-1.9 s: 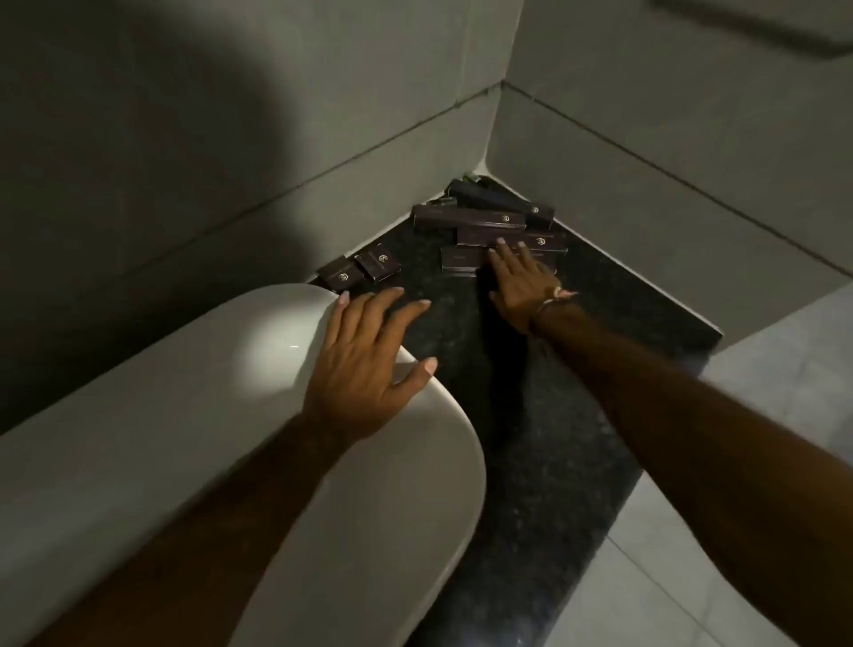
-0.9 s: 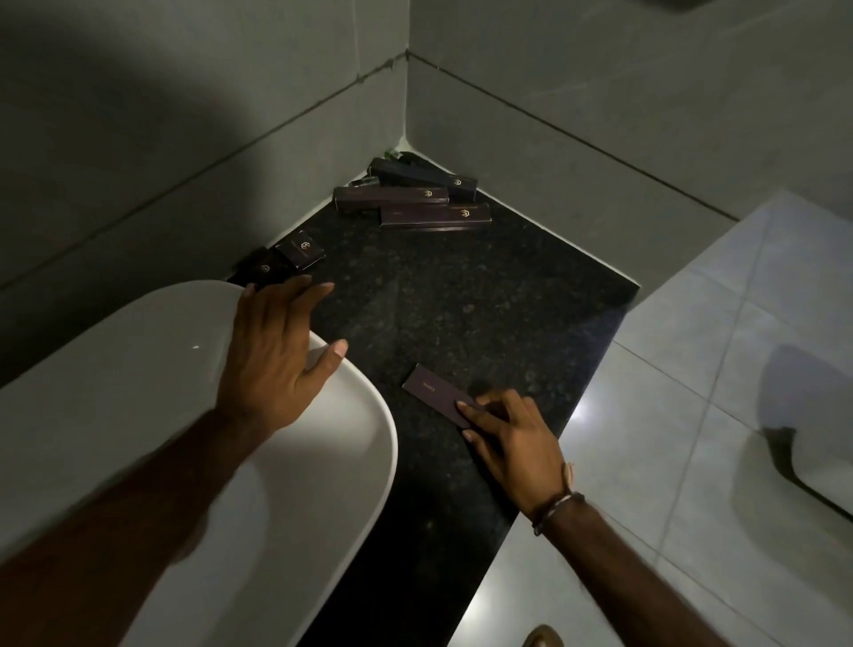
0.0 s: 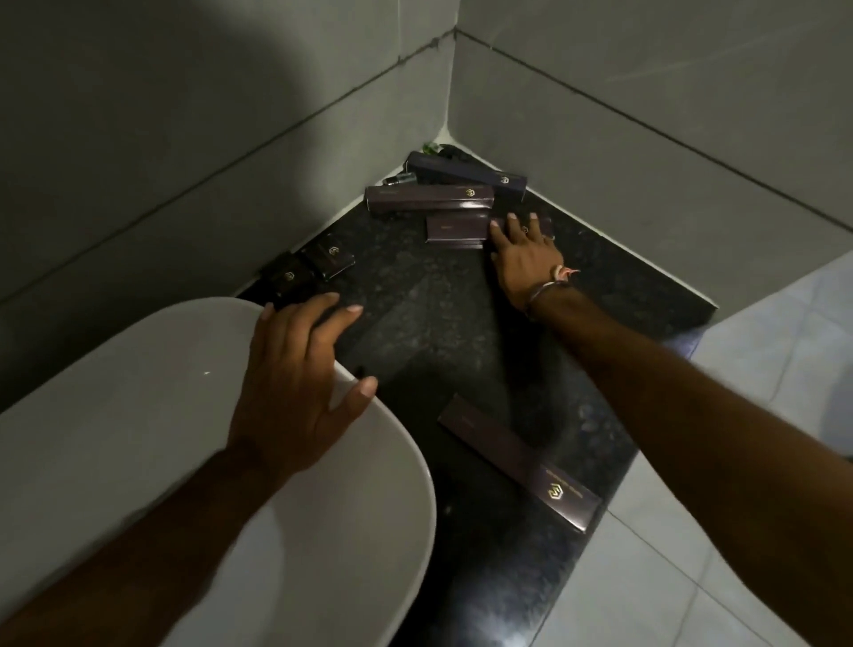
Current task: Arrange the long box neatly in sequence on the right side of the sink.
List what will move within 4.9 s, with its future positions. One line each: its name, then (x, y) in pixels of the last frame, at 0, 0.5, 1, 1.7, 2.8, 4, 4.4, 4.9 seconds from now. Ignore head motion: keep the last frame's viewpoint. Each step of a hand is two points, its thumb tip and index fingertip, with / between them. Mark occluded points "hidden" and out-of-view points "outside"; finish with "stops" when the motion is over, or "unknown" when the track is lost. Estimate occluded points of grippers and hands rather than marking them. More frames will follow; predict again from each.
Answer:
flat long maroon box: (485, 228) (538, 388) (541, 410) (540, 414) (544, 420) stops
narrow long maroon box: (429, 197) (429, 197) (429, 197) (429, 197) (485, 244) (578, 361) stops
long dark blue box: (467, 173) (467, 173) (467, 173) (467, 173) (467, 173) (467, 173) (467, 173) (533, 220)
right hand: (495, 254)/(498, 224) (558, 421)/(554, 389) (555, 441)/(562, 408) (561, 445)/(562, 409) (520, 265)/(514, 249) (603, 397)/(610, 362) (504, 233)/(511, 188) (576, 253)/(566, 233)

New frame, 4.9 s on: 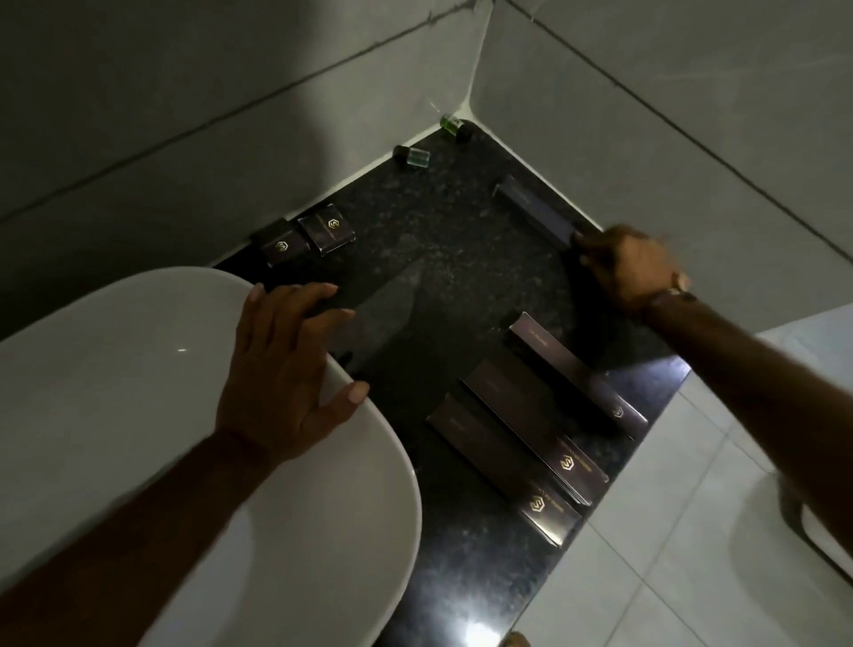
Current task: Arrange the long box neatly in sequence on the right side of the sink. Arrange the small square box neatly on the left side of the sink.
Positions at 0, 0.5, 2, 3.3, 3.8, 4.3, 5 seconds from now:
long dark blue box: (552, 221) (609, 339) (590, 336) stops
small square brown box: (328, 228) (328, 228) (386, 302) (404, 371) stops
small square brown box: (281, 245) (281, 245) (281, 245) (263, 244) (316, 251) (442, 317) (440, 331)
right hand: (588, 260)/(581, 237) (644, 387)/(634, 359) (385, 331)/(415, 291) (277, 236)/(288, 204) (312, 276)/(330, 239) (434, 334)/(442, 299) (433, 345)/(443, 307)

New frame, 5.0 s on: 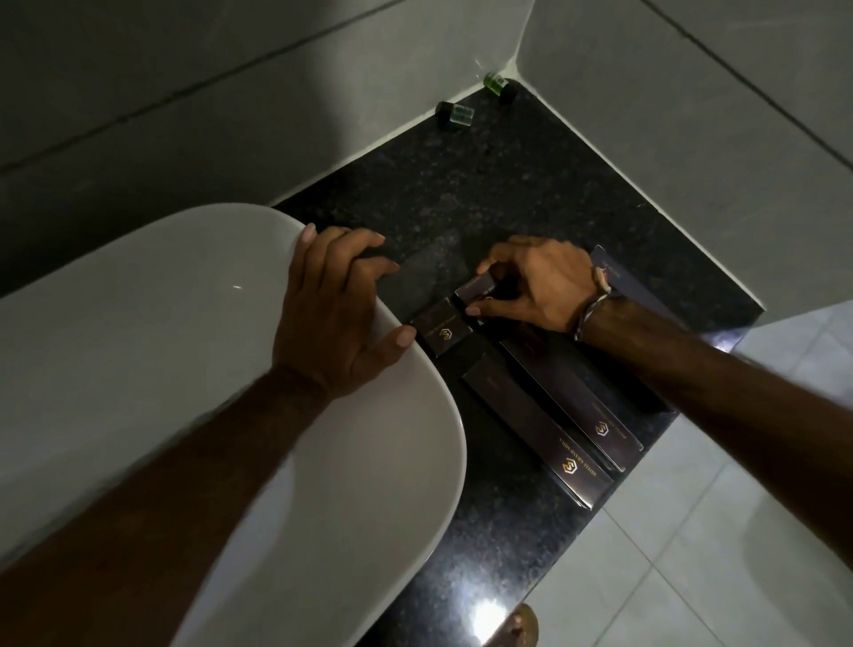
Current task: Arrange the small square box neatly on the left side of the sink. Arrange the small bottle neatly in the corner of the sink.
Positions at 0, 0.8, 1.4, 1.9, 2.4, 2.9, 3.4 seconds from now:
small clear bottle with black cap: (456, 113) (451, 104) (539, 229) (544, 260) (536, 258) stops
small green bottle with black cap: (500, 87) (500, 87) (500, 87) (500, 87) (500, 87) (525, 127) (549, 165)
right hand: (474, 303)/(483, 267) (461, 113)/(472, 84) (532, 238)/(544, 219) (538, 268)/(549, 245) (566, 180)/(577, 165) (480, 89)/(496, 76) (543, 193)/(550, 176)

